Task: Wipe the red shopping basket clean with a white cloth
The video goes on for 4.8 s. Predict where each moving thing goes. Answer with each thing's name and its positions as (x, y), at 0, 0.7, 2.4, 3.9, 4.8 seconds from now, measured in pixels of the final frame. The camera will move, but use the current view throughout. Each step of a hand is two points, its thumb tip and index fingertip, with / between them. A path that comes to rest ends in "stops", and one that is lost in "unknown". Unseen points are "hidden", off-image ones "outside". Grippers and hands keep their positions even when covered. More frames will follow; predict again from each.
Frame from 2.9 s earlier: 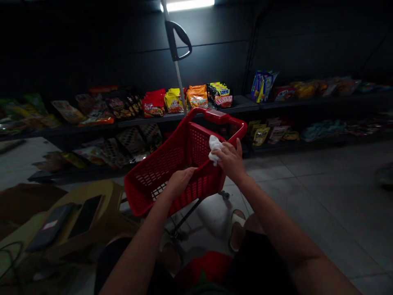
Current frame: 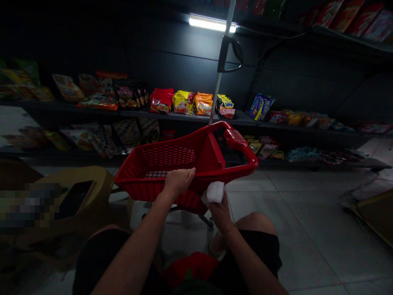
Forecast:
white cloth: (214, 193) (208, 202) hidden (223, 179) (217, 141)
left hand: (194, 170)/(190, 177) (192, 169)/(188, 176) (187, 168)/(184, 175) (177, 166)/(177, 175) (178, 178)/(175, 191)
right hand: (211, 204)/(204, 197) (212, 198)/(223, 185) unknown

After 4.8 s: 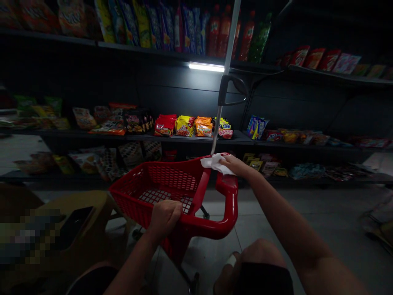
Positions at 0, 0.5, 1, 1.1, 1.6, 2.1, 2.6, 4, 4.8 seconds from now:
red shopping cart: (181, 193) (178, 193) (179, 197) (179, 197) (180, 197) (185, 206) (192, 202) (204, 187) (201, 188)
white cloth: (216, 163) (211, 181) (209, 180) (210, 181) (211, 191) (219, 175) (225, 176) (187, 232) (222, 205)
left hand: (179, 203)/(176, 217) (179, 203)/(175, 217) (181, 206)/(178, 220) (181, 206)/(178, 220) (181, 207)/(178, 220) (169, 214)/(169, 231) (168, 207)/(168, 223) (177, 196)/(188, 189) (176, 208)/(176, 230)
right hand: (219, 161)/(216, 162) (207, 181)/(206, 180) (205, 182)/(204, 183) (206, 179)/(205, 180) (208, 192)/(205, 192) (220, 174)/(215, 174) (230, 176)/(225, 178) (188, 264)/(179, 247) (235, 230)/(237, 219)

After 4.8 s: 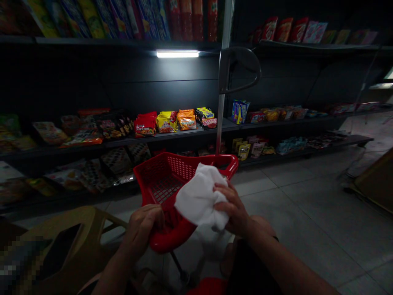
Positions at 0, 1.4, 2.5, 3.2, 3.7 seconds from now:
red shopping cart: (178, 184) (170, 182) (159, 172) (160, 178) (153, 180)
white cloth: (201, 197) (194, 173) (189, 179) (215, 174) (193, 177)
left hand: (153, 210)/(158, 231) (140, 179)/(150, 179) (174, 171)/(171, 178) (171, 176)/(167, 184) (166, 181)/(164, 187)
right hand: (216, 217)/(216, 206) (201, 183)/(193, 169) (189, 190)/(188, 177) (209, 174)/(203, 166) (189, 187)/(192, 187)

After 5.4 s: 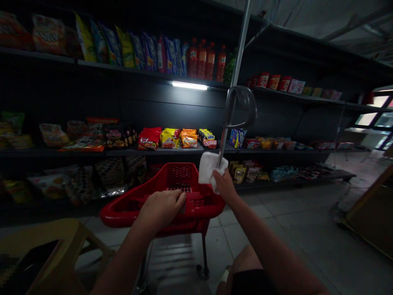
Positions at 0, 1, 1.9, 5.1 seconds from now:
red shopping cart: (175, 197) (172, 198) (173, 198) (174, 206)
white cloth: (211, 170) (246, 127) (215, 186) hidden
left hand: (185, 195)/(180, 200) (185, 196)/(180, 205) (186, 197)/(181, 204) (163, 204)/(162, 208)
right hand: (215, 168)/(216, 161) (266, 126)/(244, 116) (214, 179)/(214, 177) unknown

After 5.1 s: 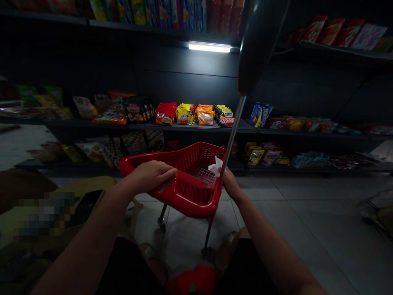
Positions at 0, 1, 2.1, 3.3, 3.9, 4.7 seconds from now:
red shopping cart: (187, 176) (183, 166) (182, 158) stops
white cloth: hidden (207, 193) (203, 167) (191, 184) (195, 183) (196, 204)
left hand: (176, 172)/(176, 177) (194, 182)/(189, 188) (191, 166)/(188, 164) (189, 163)/(186, 163) stops

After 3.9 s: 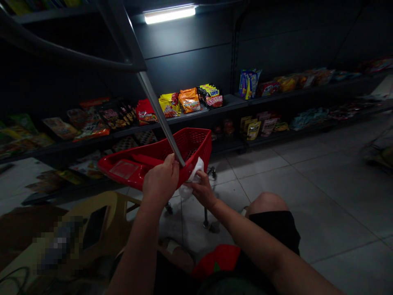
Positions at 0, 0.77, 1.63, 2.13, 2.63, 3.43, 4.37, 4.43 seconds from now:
red shopping cart: (167, 156) (172, 157) (171, 159) (171, 156) (168, 160) (185, 167) stops
white cloth: (193, 176) (201, 195) (202, 195) (198, 187) (191, 175) (177, 175) (236, 157) (236, 156)
left hand: (177, 161)/(175, 160) (177, 163)/(173, 159) (176, 165)/(172, 162) (172, 166)/(168, 162) (165, 176)/(163, 174) (142, 173)/(148, 178) (170, 175)/(170, 179) (170, 175)/(172, 179)
right hand: (192, 187)/(185, 186) (205, 201)/(198, 197) (205, 189)/(202, 187) unknown

